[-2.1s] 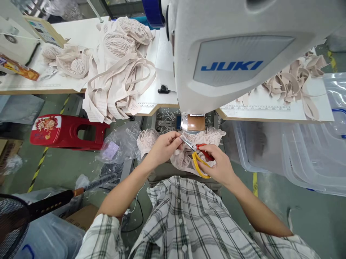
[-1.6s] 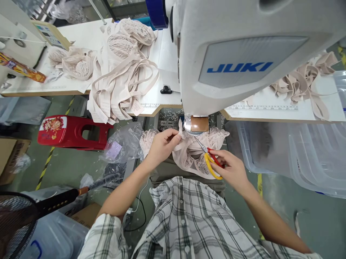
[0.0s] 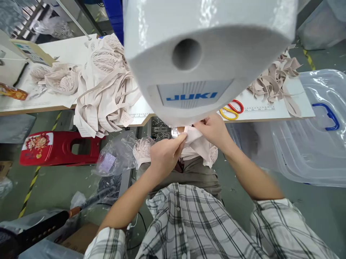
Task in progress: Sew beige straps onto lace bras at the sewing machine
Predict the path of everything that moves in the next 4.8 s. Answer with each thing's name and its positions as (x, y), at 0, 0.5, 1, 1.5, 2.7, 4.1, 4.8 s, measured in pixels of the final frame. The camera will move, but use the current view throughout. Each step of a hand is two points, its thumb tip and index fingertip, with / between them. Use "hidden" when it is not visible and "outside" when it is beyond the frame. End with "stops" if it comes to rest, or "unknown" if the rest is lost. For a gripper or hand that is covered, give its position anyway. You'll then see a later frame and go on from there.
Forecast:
beige lace bra: (197, 146) (197, 145) (197, 143) (196, 143) (203, 143) (168, 184) (166, 208)
left hand: (182, 140)/(185, 136) (179, 135)/(181, 132) (180, 135)/(182, 132) (177, 137)/(179, 133) (182, 137)/(182, 133) (161, 207)/(167, 193) (153, 249)/(156, 232)
right hand: (192, 120)/(194, 119) (187, 114)/(189, 115) (187, 114)/(191, 115) (186, 113)/(186, 112) (193, 113)/(196, 115) (171, 222)/(166, 217) outside/(163, 257)

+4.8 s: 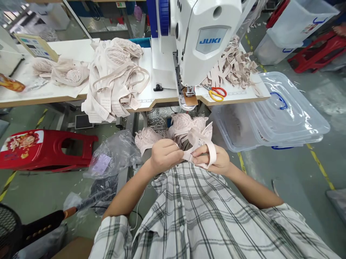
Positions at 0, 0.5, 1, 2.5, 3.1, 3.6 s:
beige lace bra: (189, 135) (193, 140) (207, 128) (203, 125) (202, 125) (200, 116)
beige strap: hidden hidden hidden (211, 106) (205, 111) (204, 98)
left hand: (185, 157)/(182, 158) (165, 135)/(166, 144) (220, 127)/(212, 137) (205, 115)/(196, 124) (202, 123)/(196, 129) (200, 112)/(195, 111)

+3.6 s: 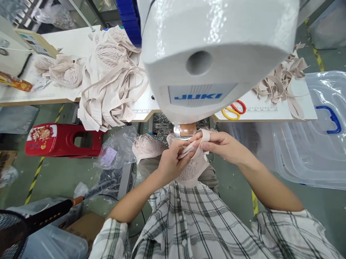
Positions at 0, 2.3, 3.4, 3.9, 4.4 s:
beige lace bra: (190, 164) (186, 150) (192, 149) (191, 143) (193, 144)
left hand: (193, 154)/(188, 147) (183, 131)/(190, 134) (182, 132)/(187, 132) (177, 135)/(182, 136) (177, 136)/(182, 133)

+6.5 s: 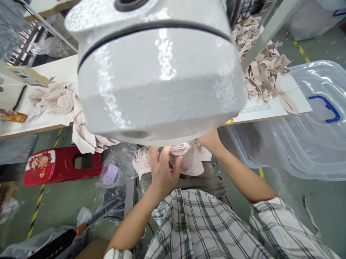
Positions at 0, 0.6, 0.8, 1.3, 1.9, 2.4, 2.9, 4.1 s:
beige lace bra: (188, 158) (184, 159) (185, 159) (186, 159) (208, 178) (191, 165) (193, 162) (180, 162)
beige strap: hidden hidden hidden (190, 140) (193, 162) (114, 158) (129, 167) hidden
left hand: (180, 155)/(174, 142) (167, 150)/(163, 146) (167, 150)/(163, 146) (168, 151)/(164, 144) (184, 165)/(193, 163) (60, 138)/(80, 145) (110, 140)/(109, 152) (172, 166)/(176, 162)

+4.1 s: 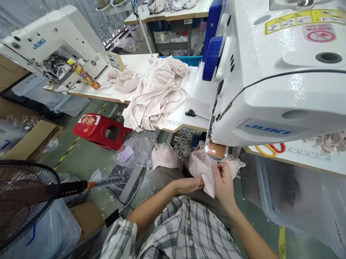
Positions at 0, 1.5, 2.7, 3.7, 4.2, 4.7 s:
beige lace bra: (210, 167) (216, 165) (223, 167) (224, 168) (224, 169) (227, 168)
beige strap: hidden (204, 167) (207, 166) (209, 172) (209, 173) (212, 171)
left hand: (201, 166)/(203, 165) (213, 171)/(209, 176) (218, 174)/(215, 176) (216, 182)/(215, 184) (221, 182)/(217, 186) (224, 182)/(223, 182)
right hand: (213, 164)/(213, 168) (215, 173)/(210, 172) (225, 182)/(228, 182) (222, 186)/(224, 182) (223, 184)/(220, 186) (227, 181)/(227, 187)

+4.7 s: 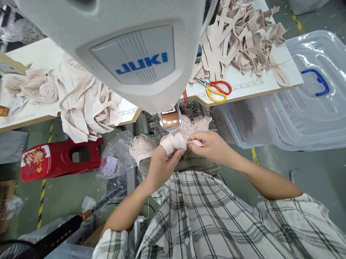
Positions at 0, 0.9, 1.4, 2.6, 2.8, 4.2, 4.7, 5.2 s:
beige lace bra: (185, 134) (186, 132) (179, 150) (168, 130) (169, 129) (172, 129) stops
beige strap: (173, 144) (173, 140) (174, 142) (153, 127) (153, 127) (151, 131) (150, 133) (153, 130)
left hand: (184, 148)/(186, 149) (187, 142)/(183, 145) (134, 154)/(150, 126) (170, 136)/(175, 119) (170, 135)/(175, 119) (171, 133)/(168, 120) (173, 133)/(169, 119) (173, 134)/(170, 118)
right hand: (189, 145)/(192, 150) (185, 144)/(187, 149) (181, 139)/(177, 141) (175, 117)/(173, 119) (176, 117)/(173, 118) unknown

